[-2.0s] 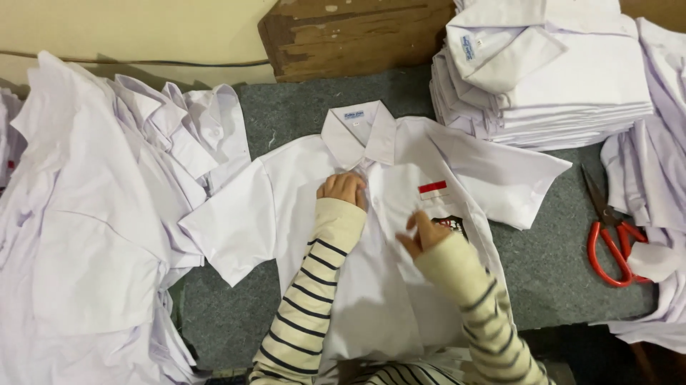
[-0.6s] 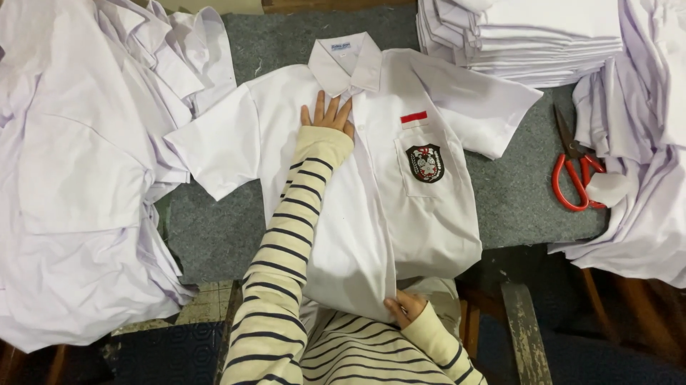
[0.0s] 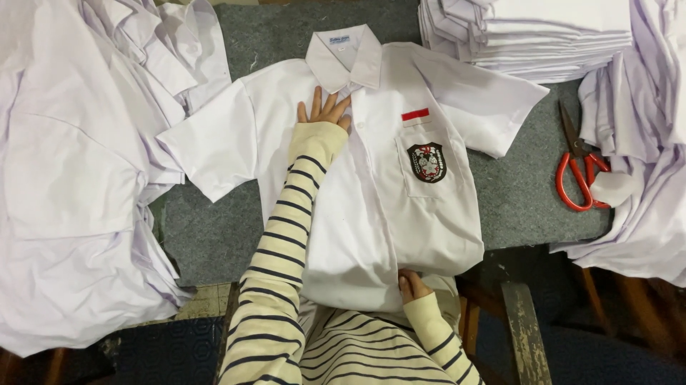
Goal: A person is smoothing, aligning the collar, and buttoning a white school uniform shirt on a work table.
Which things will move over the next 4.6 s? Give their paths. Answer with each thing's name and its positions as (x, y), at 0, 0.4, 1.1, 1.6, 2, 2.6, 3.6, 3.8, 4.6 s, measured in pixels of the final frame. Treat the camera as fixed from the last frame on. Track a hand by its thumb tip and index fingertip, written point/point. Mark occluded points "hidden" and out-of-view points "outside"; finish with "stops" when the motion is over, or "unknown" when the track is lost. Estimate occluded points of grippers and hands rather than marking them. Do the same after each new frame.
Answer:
left hand: (344, 118)/(350, 97) (347, 99)/(353, 103) (359, 97)/(356, 101) (345, 104)/(353, 111) (370, 171)/(368, 167) (359, 93)/(348, 93) (352, 79)/(346, 82) (351, 81)/(344, 81) (386, 149)/(371, 114)
right hand: (402, 279)/(400, 274) (397, 271)/(407, 273) (427, 306)/(437, 319) (422, 309)/(433, 324) (421, 306)/(436, 321) (393, 291)/(404, 295) (398, 288)/(398, 284) (381, 293)/(404, 273) (557, 95)/(561, 100)

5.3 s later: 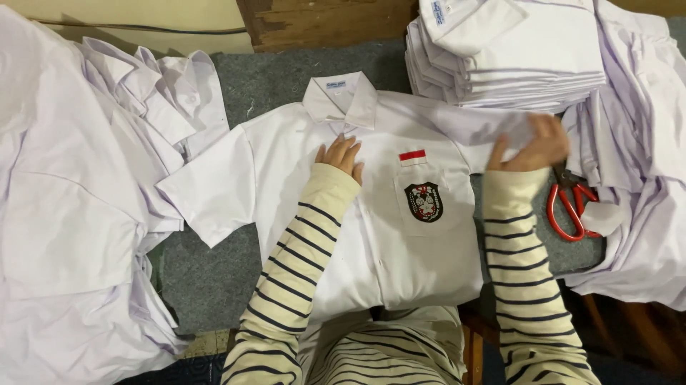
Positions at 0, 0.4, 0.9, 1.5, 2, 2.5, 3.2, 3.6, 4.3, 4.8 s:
left hand: (359, 164)/(358, 145) (359, 172)/(357, 147) (366, 163)/(361, 135) (365, 162)/(358, 128) (366, 146)/(362, 134) (366, 85)/(356, 88) (364, 86)/(360, 89) (363, 91)/(356, 85) (335, 140)/(333, 116) (332, 137)/(337, 122)
right hand: (511, 138)/(554, 121) (367, 153)/(364, 133) (371, 141)/(367, 131) (372, 124)/(374, 103) (371, 129)/(374, 101) (373, 134)/(371, 103) (368, 121)/(375, 94) (385, 109)/(387, 77) (371, 108)/(371, 89) (335, 129)/(338, 121)

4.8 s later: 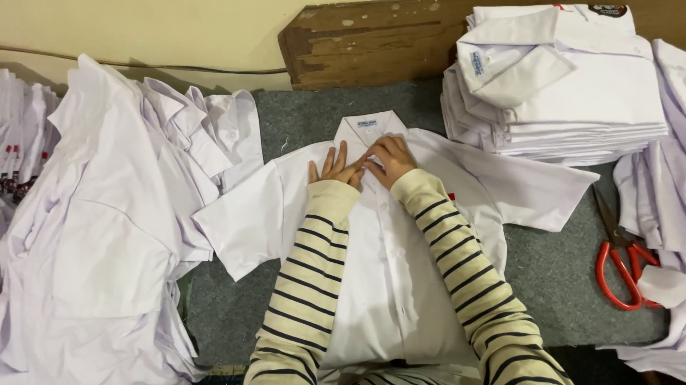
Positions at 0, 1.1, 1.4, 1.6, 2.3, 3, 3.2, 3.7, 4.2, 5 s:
white school uniform shirt with pocket badge: (388, 243) (389, 244) (385, 241) (386, 240) (388, 241) (388, 248) (386, 250) (389, 248) (384, 248) (361, 209)
left hand: (361, 173)/(366, 158) (352, 182)/(371, 171) (365, 142)/(367, 142) (362, 142)/(366, 142) (342, 130)/(341, 124) (314, 147)/(309, 146) (331, 142)/(319, 143) (334, 136)/(330, 137) (305, 134)/(303, 143) (221, 81)/(212, 84)
right hand: (364, 163)/(367, 156) (373, 159)/(373, 148) (372, 158)/(372, 147) (373, 159)/(373, 146) (374, 159)/(374, 148) (365, 139)/(366, 130) (343, 125)/(353, 130) (350, 123)/(355, 128) (367, 113)/(368, 108) (425, 49)/(428, 49)

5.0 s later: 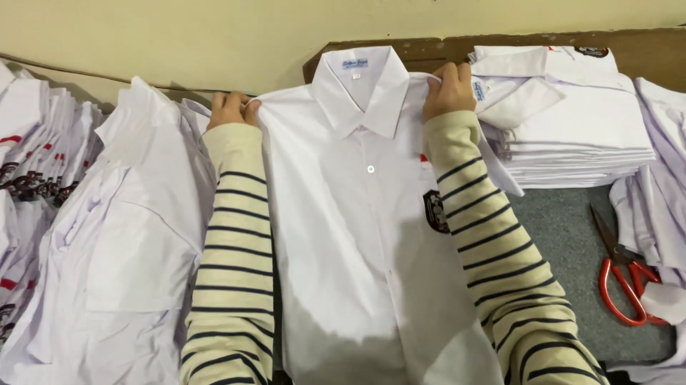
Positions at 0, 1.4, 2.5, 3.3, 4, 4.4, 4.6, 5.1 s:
white school uniform shirt with pocket badge: (375, 219) (372, 209) (373, 205) stops
left hand: (256, 103)/(248, 105) (369, 190)/(363, 189) (369, 184)/(365, 185) stops
right hand: (434, 80)/(437, 80) (373, 191)/(378, 188) (375, 183)/(373, 181) (374, 186)/(375, 184) (377, 186)/(375, 184) (378, 189)/(374, 184) (374, 189)/(374, 182) (372, 193)/(373, 187)

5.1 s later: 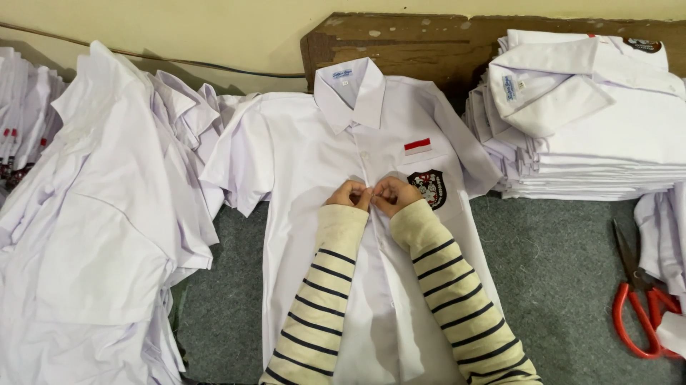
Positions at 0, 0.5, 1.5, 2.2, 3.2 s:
left hand: (371, 191)/(365, 192) (371, 192)/(364, 192) (368, 192)/(363, 192) (365, 196)/(356, 179) (362, 203)/(364, 177)
right hand: (374, 201)/(376, 194) (377, 197)/(375, 194) (376, 190)/(375, 192) (374, 193)/(377, 194) (443, 340)/(418, 322)

